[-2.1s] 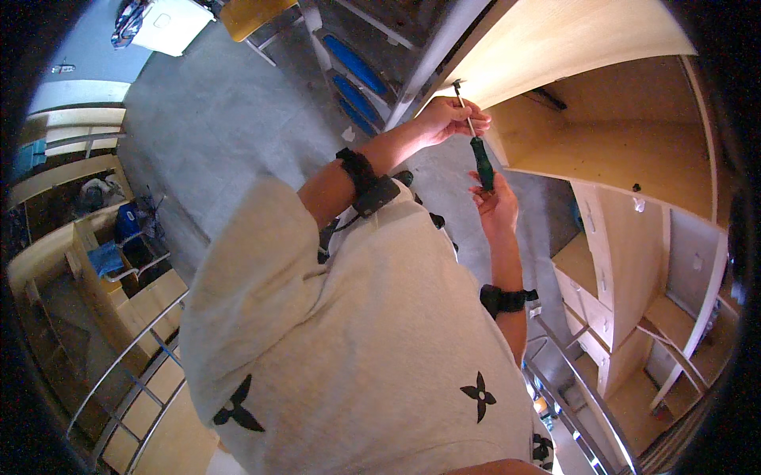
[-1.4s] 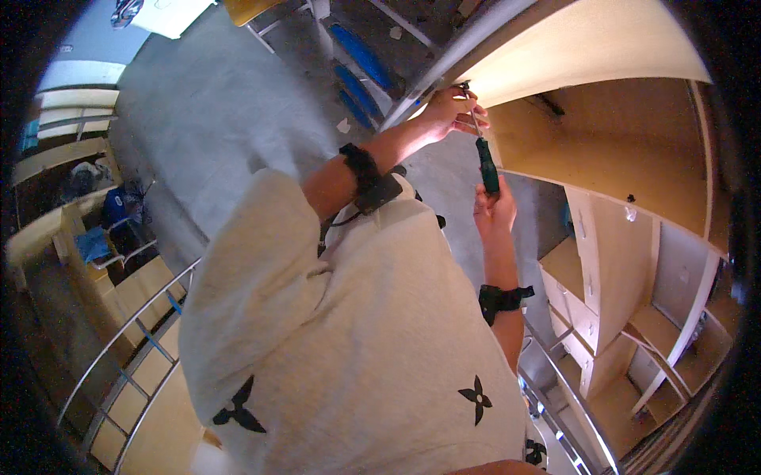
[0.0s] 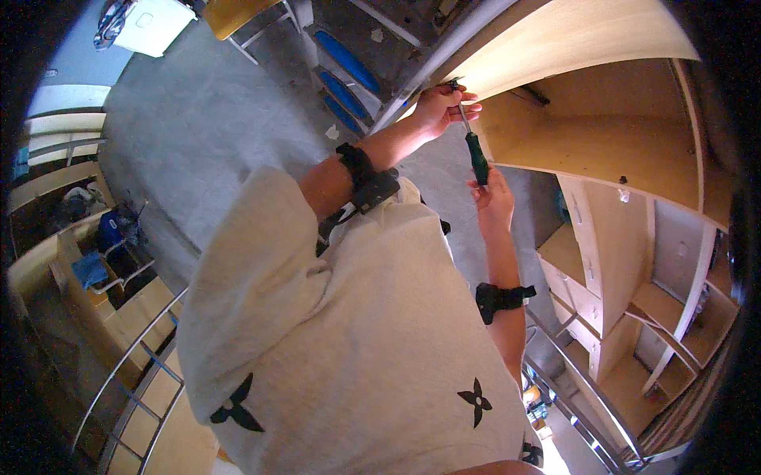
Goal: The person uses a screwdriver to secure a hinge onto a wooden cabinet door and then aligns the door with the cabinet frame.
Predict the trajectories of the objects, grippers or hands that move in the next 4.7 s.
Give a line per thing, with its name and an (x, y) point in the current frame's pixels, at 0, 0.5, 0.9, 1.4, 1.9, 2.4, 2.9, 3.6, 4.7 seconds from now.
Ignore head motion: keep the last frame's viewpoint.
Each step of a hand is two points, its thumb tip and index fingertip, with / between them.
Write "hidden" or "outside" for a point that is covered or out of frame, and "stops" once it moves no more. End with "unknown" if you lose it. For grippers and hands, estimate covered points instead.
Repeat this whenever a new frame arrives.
green-handled screwdriver: (473, 144) (475, 144) (475, 144) (472, 145) (461, 145) (464, 148) (455, 145) (584, 246) hidden
left hand: (459, 91)/(465, 91) (459, 90)/(466, 88) (459, 91)/(466, 87) (460, 91)/(465, 88) (458, 93)/(462, 89) (457, 94)/(465, 89) (448, 86)/(457, 86) (427, 86)/(433, 86) (587, 181)/(586, 183)
right hand: (490, 174)/(489, 164) (494, 172)/(485, 171) (498, 171)/(484, 173) (474, 174)/(479, 166) (462, 186)/(473, 169) (475, 179)/(466, 169) (466, 150)/(454, 142) (573, 246)/(564, 249) (677, 357)/(670, 350)

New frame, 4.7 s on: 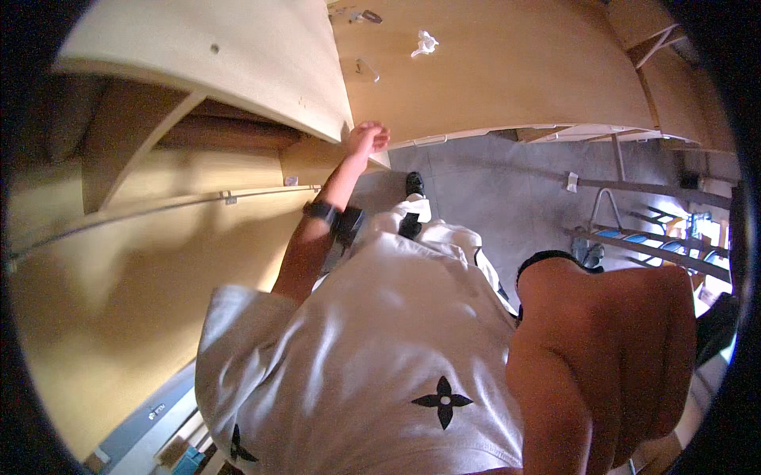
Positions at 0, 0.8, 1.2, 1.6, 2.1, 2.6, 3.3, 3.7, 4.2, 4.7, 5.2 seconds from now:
green-handled screwdriver: hidden hidden (513, 68) (487, 58) stops
silver cabinet handle: (367, 70) (388, 77) (398, 81) (420, 100) (407, 103) (378, 176) (373, 323) (359, 361) (303, 365) (276, 358) (271, 359)
left hand: (375, 126)/(381, 126) (372, 71)/(362, 71) (394, 92)/(392, 88) (416, 114)/(417, 107) (397, 107)/(389, 103) (364, 180)/(366, 173) (373, 302)/(371, 300) (364, 350)/(361, 347) (315, 352)/(314, 348) (284, 344)/(284, 340) (276, 344)/(276, 341)
right hand: (657, 423)/(608, 408) (676, 56)/(664, 89) (514, 81)/(526, 85) (493, 73)/(501, 62) (451, 92)/(445, 86) (411, 128)/(403, 122) (329, 263)/(331, 262) (246, 304)/(249, 305) (243, 305)/(243, 307) (240, 303)/(243, 304) (240, 302)/(241, 296)

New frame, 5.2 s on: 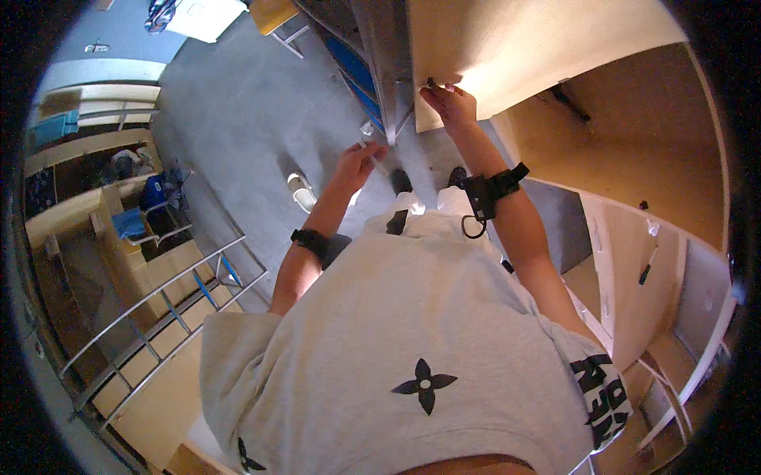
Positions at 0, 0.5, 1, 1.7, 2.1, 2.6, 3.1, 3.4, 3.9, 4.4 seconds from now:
wooden cabinet door: (523, 42) (523, 42) (523, 42) (523, 42) (481, 77) (597, 171) (615, 200) (612, 199) (611, 198) (608, 191)
silver cabinet handle: (373, 158) (396, 139) (404, 137) (406, 121) (422, 149) (441, 185) (493, 195) (484, 193) stops
left hand: (370, 146)/(373, 145) (399, 128)/(401, 127) (409, 121)/(412, 124) (411, 104)/(411, 99) (418, 129)/(426, 125) (475, 172)/(479, 179) (517, 181)/(512, 192) (506, 175)/(504, 187) (510, 186)/(505, 195) (507, 186)/(500, 194)
right hand: (436, 88)/(436, 85) (433, 82)/(434, 91) (421, 122)/(416, 120) (428, 107)/(426, 108) (449, 129)/(449, 126) (481, 188)/(482, 180) (534, 204)/(537, 201) (545, 228)/(544, 215) (530, 199)/(527, 194) (526, 194)/(527, 188)

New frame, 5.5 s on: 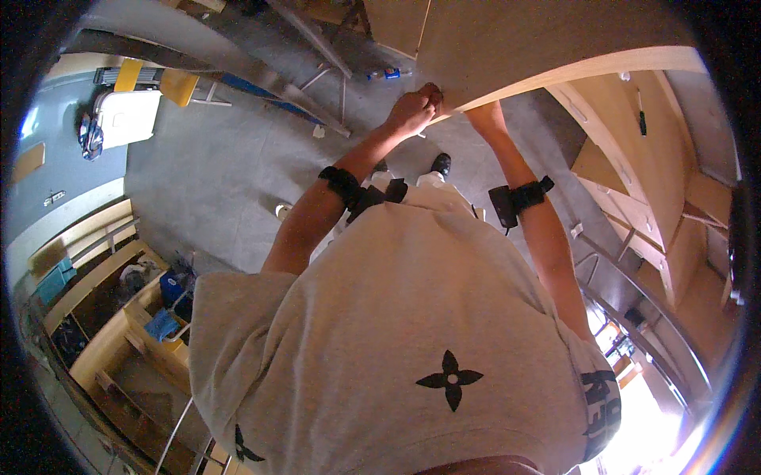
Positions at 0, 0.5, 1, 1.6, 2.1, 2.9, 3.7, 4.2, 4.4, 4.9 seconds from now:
wooden cabinet door: (535, 36) (539, 31) (541, 23) (540, 19) (540, 12) (540, 7) (538, 18) (540, 23) stops
silver cabinet handle: (422, 133) hidden hidden hidden hidden hidden hidden (428, 100) (429, 102) (421, 101)
left hand: (437, 106)/(436, 103) (431, 97)/(432, 102) (430, 96)/(433, 101) (430, 94)/(431, 99) (432, 95)/(433, 96) (429, 96)/(431, 98) (429, 94)/(431, 95) (421, 100)/(421, 91) (422, 109)/(423, 101) (412, 103)/(412, 96)
right hand: (460, 97)/(460, 90) (452, 98)/(451, 96) (459, 99)/(456, 96) (459, 98)/(459, 96) (460, 100)/(455, 101) (455, 96)/(454, 92) (452, 99)/(451, 92) (452, 90)/(446, 95) (434, 101)/(436, 103) (429, 102)/(431, 96)

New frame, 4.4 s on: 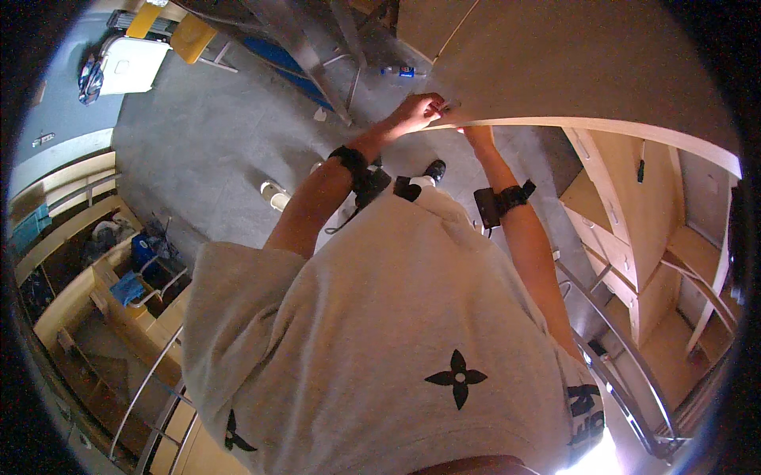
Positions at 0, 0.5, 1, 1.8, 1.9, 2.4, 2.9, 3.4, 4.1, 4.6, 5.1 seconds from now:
green-handled screwdriver: (641, 164) (641, 164) (641, 164) (641, 164) (641, 164) (641, 164) (641, 164) (641, 164) (641, 164) (633, 158) (580, 163)
wooden cabinet door: (571, 69) (568, 64) (562, 49) (564, 56) (564, 56) (595, 51) outside outside outside (375, 42) (405, 56)
left hand: (440, 115)/(442, 107) (430, 107)/(432, 100) (428, 101)/(426, 95) (433, 102)/(429, 96) (434, 102)/(429, 96) (432, 105)/(426, 101) (425, 101)/(423, 92) (418, 102)/(417, 87) (414, 103)/(405, 93) (409, 112)/(404, 111) (420, 106)/(406, 104)
right hand: (453, 109)/(453, 112) (447, 110)/(450, 104) (440, 105)/(441, 105) (444, 108)/(445, 105) (444, 109)/(449, 102) (443, 108)/(438, 108) (433, 105)/(429, 108) (429, 102)/(428, 106) (601, 171)/(599, 176) (623, 162)/(628, 164) (574, 175)/(568, 166)

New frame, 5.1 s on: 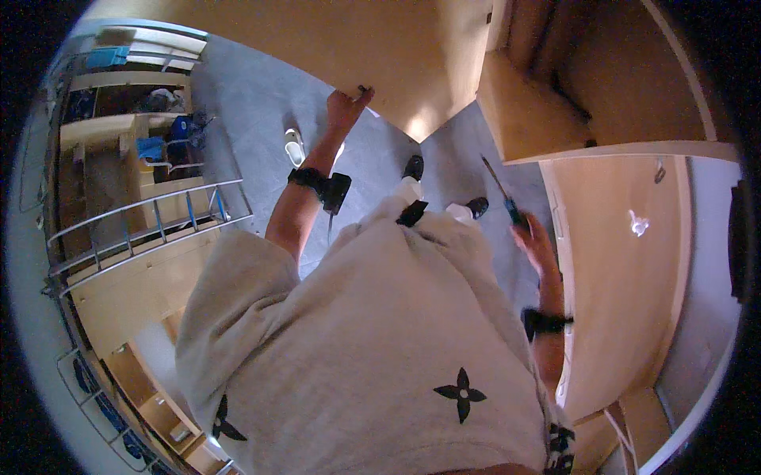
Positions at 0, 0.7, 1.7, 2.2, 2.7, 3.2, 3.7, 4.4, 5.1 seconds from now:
green-handled screwdriver: (510, 204) (411, 127) (414, 118) (410, 117) (402, 112) (393, 104) (376, 97) (382, 102) (382, 103)
wooden cabinet door: (375, 50) (375, 52) (336, 39) (310, 27) (309, 18) (305, 14) (312, 13) (311, 7) (318, 5)
silver cabinet handle: hidden (360, 100) (358, 100) (354, 99) (351, 93) (348, 87) hidden hidden hidden
left hand: (370, 93)/(363, 88) (377, 97)/(371, 88) (375, 96)/(369, 91) (374, 93)/(368, 87) (370, 88)/(365, 79) (365, 82)/(360, 76) (364, 78)/(359, 70) stops
right hand: (514, 228)/(515, 218) (428, 151)/(432, 140) (444, 132)/(445, 123) (440, 133)/(443, 132) (434, 132)/(442, 130) (423, 128)/(432, 121) (399, 125)/(404, 107) (394, 122)/(399, 106) (389, 121)/(396, 104)

